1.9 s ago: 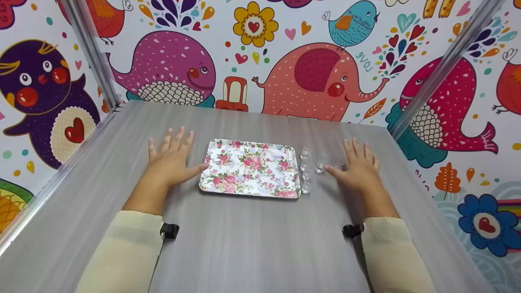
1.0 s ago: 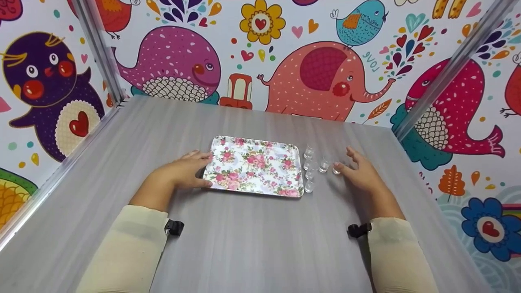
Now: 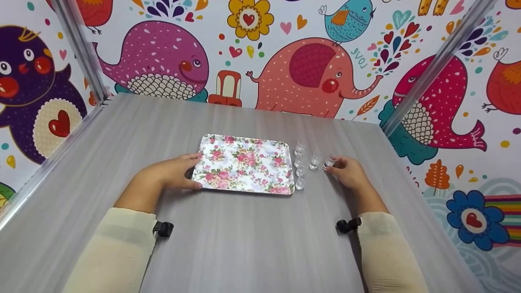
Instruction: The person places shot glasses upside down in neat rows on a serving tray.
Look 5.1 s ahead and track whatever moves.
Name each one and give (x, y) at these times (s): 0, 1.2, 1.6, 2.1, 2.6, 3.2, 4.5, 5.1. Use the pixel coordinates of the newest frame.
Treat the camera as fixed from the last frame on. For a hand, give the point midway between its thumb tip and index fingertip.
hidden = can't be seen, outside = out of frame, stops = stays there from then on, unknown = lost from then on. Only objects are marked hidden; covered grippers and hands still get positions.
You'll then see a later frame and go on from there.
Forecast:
clear shot glass: (329, 164) (317, 142) (282, 135) (238, 138) (213, 153) (212, 171) stops
right hand: (328, 168) (313, 150) (279, 147) (235, 150) (218, 157) (210, 171) (303, 143) (318, 152)

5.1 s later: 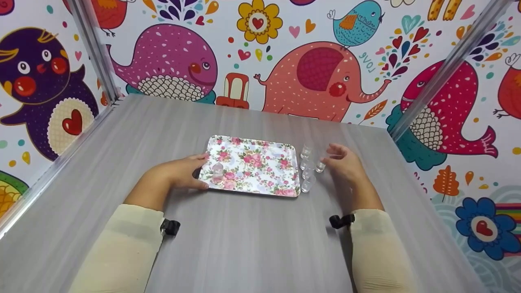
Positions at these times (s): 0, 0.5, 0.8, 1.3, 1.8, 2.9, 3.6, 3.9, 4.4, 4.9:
clear shot glass: (321, 165) (322, 163) (322, 163) (328, 150) (305, 142) (241, 143) (241, 153) (235, 160) (233, 170) (233, 170)
right hand: (324, 155) (319, 169) (320, 169) (326, 153) (302, 148) (240, 154) (235, 156) (231, 163) (230, 171) (255, 162)

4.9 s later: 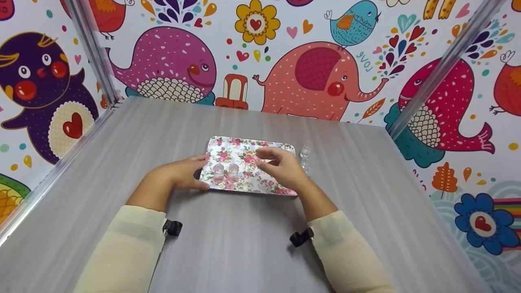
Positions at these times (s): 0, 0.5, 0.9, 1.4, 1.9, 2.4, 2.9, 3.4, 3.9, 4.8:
clear shot glass: (306, 185) (306, 185) (306, 185) (306, 185) (308, 182) (310, 177) (302, 165) (275, 156) (257, 152) (253, 159)
right hand: (255, 162) (289, 161) (306, 167) (306, 181) (307, 192) (307, 187) (295, 175) (270, 167) (253, 164) (249, 165)

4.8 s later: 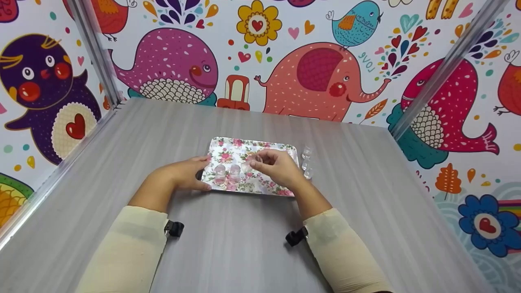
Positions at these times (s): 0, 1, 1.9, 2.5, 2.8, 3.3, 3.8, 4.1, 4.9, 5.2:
clear shot glass: (255, 160) (250, 173) stops
clear shot glass: (308, 174) (308, 174) (308, 174) (308, 174) (310, 170) (310, 171) (317, 162) (310, 154) (272, 146) (272, 147)
right hand: (250, 166) (255, 167) (311, 160) (311, 169) (309, 176) (309, 177) (312, 167) (305, 160) (267, 157) (268, 158)

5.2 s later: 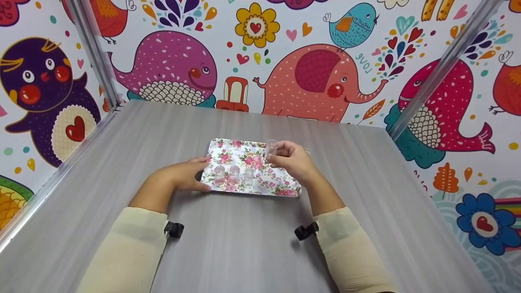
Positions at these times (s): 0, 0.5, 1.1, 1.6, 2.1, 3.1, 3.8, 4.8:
clear shot glass: (271, 147) (263, 156) (267, 161) (264, 171) stops
right hand: (267, 159) (264, 158) (263, 164) (260, 175) (265, 166) (311, 148) (305, 166) (302, 163)

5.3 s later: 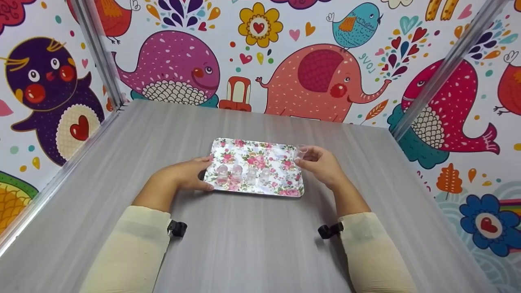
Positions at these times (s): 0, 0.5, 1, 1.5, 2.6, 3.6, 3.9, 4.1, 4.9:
clear shot glass: (300, 154) (289, 154) (285, 157) (288, 162) (280, 175) stops
right hand: (296, 161) (287, 162) (284, 162) (281, 165) (286, 164) (315, 155) (319, 151) (315, 151) (307, 155)

